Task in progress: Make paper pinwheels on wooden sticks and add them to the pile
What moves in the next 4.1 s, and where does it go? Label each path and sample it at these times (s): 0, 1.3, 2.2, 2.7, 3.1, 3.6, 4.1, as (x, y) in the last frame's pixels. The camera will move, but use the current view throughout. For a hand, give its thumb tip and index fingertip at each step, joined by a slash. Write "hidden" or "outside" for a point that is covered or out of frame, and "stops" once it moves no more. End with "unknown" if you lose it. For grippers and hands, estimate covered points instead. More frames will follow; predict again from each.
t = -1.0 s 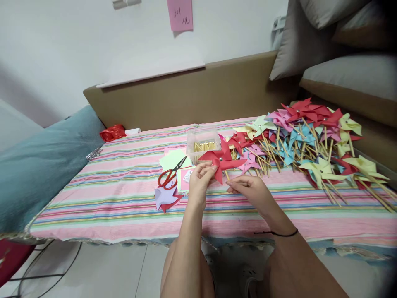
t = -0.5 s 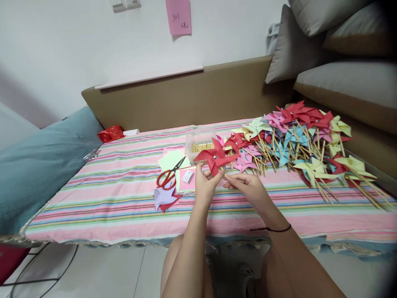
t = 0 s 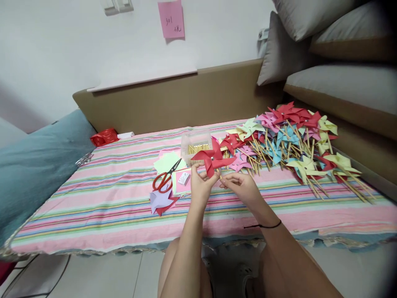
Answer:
red paper pinwheel on a wooden stick: (212, 159) (313, 158) (313, 163) stops
pink pinwheel paper: (182, 182) (182, 182) (182, 182) (182, 182) (192, 181) stops
left hand: (222, 172)/(204, 166) (232, 180)/(224, 172) (185, 166)/(180, 166) (183, 169)/(183, 168) (189, 182)/(183, 176) (188, 181)/(182, 180) (186, 182)/(181, 179)
right hand: (218, 180)/(220, 183) (330, 174)/(328, 182) unknown

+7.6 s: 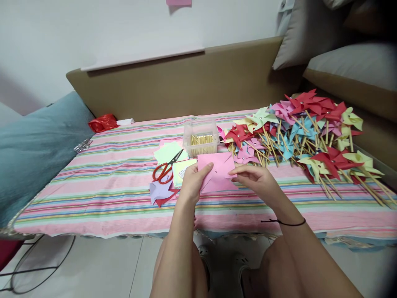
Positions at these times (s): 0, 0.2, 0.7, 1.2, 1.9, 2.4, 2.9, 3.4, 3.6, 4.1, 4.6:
pink pinwheel paper: (217, 172) (220, 169) (219, 168) (220, 168) (221, 170) (222, 171) (221, 170) (223, 170) (223, 171) (222, 177) (226, 188)
left hand: (216, 163)/(216, 165) (221, 168)/(218, 162) (223, 171)/(217, 162) (223, 172)/(216, 163) (223, 169)/(218, 162) (225, 169)/(218, 162) (224, 169)/(209, 158) (225, 167)/(211, 159) (226, 169)/(211, 160) (210, 160)/(204, 159) (218, 166)/(213, 162)
right hand: (233, 177)/(230, 174) (234, 172)/(234, 172) (232, 174)/(231, 174) (232, 173)/(231, 173) (227, 171)/(231, 170) (227, 171)/(231, 171) (226, 169)/(237, 155) (226, 169)/(240, 154) (226, 170)/(239, 155) (226, 176)/(235, 157) (226, 188)/(227, 163)

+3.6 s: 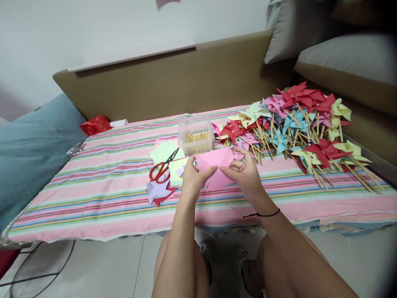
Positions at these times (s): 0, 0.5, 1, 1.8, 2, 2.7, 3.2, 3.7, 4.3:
pink pinwheel paper: (218, 167) (217, 173) (222, 183) (225, 188) (225, 188) (224, 188) (224, 189) (225, 168) (223, 169)
left hand: (221, 165)/(206, 157) (205, 157)/(199, 156) (213, 162)/(208, 159) (226, 180)/(222, 182) (230, 182)/(220, 180) (225, 181)/(215, 176) (227, 181)/(216, 176) (223, 164)/(212, 157) (223, 164)/(208, 155)
right hand: (220, 166)/(233, 150) (221, 172)/(230, 153) (222, 184)/(222, 160) (226, 185)/(225, 162) (225, 185)/(224, 161) (224, 184)/(224, 160) (223, 184)/(224, 160) (229, 164)/(239, 150) (224, 166)/(236, 152)

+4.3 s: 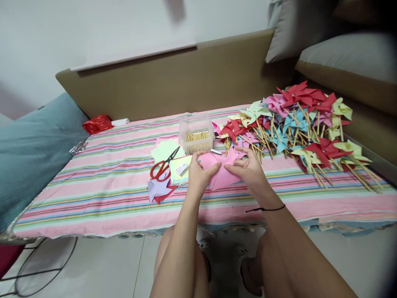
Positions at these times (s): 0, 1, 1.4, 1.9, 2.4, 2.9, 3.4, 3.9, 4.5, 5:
pink pinwheel paper: (222, 167) (222, 169) (225, 165) (224, 165) (225, 166) (225, 166) (225, 166) (223, 165) (221, 170) (206, 158)
left hand: (222, 162)/(208, 154) (223, 167)/(207, 154) (207, 153)/(198, 152) (217, 159)/(201, 152) (225, 163)/(206, 155) (225, 162)/(207, 156) (225, 162)/(206, 155) (222, 161)/(203, 155) (221, 169)/(204, 154) (203, 155)/(186, 153)
right hand: (224, 164)/(236, 150) (223, 166)/(234, 151) (228, 161)/(242, 149) (227, 161)/(241, 149) (225, 163)/(238, 150) (225, 163)/(238, 150) (226, 163)/(237, 149) (225, 162)/(236, 149) (222, 168)/(232, 153) (224, 166)/(222, 155)

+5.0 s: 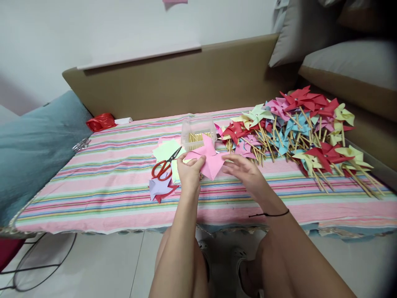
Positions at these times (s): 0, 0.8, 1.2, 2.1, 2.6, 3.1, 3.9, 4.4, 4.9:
pink pinwheel paper: (208, 158) (220, 157) (223, 157) (224, 158) (223, 166) (222, 168) (207, 160) (205, 161) (189, 157)
left hand: (206, 155)/(188, 153) (219, 157)/(199, 154) (222, 157)/(201, 154) (223, 158)/(202, 155) (221, 170)/(207, 157) (222, 168)/(205, 156) (209, 159)/(191, 150) (206, 159)/(189, 150) (184, 158)/(166, 156)
right hand: (226, 167)/(224, 156) (223, 160)/(227, 161) (225, 159)/(245, 150) (225, 159)/(244, 151) (225, 167)/(235, 153) (222, 170)/(231, 154) unknown

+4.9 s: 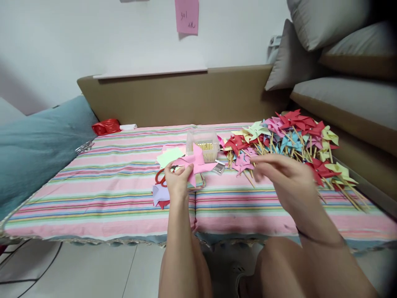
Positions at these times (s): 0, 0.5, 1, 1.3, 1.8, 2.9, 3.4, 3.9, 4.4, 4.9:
pink pinwheel paper: (197, 164) (187, 162) (190, 163) (191, 163) (192, 164) (211, 164) (222, 169) stops
left hand: (193, 164)/(175, 162) (183, 163)/(168, 162) (186, 162)/(170, 160) (186, 163)/(171, 160) (187, 163)/(171, 162) (212, 165)/(192, 160) (222, 169)/(202, 161) (225, 169)/(205, 159) stops
right hand: (246, 165)/(242, 161) (213, 165)/(213, 168) (216, 166)/(215, 169) (217, 168)/(215, 172) (214, 170)/(214, 174) (243, 163)/(243, 164) (229, 172)/(228, 172) stops

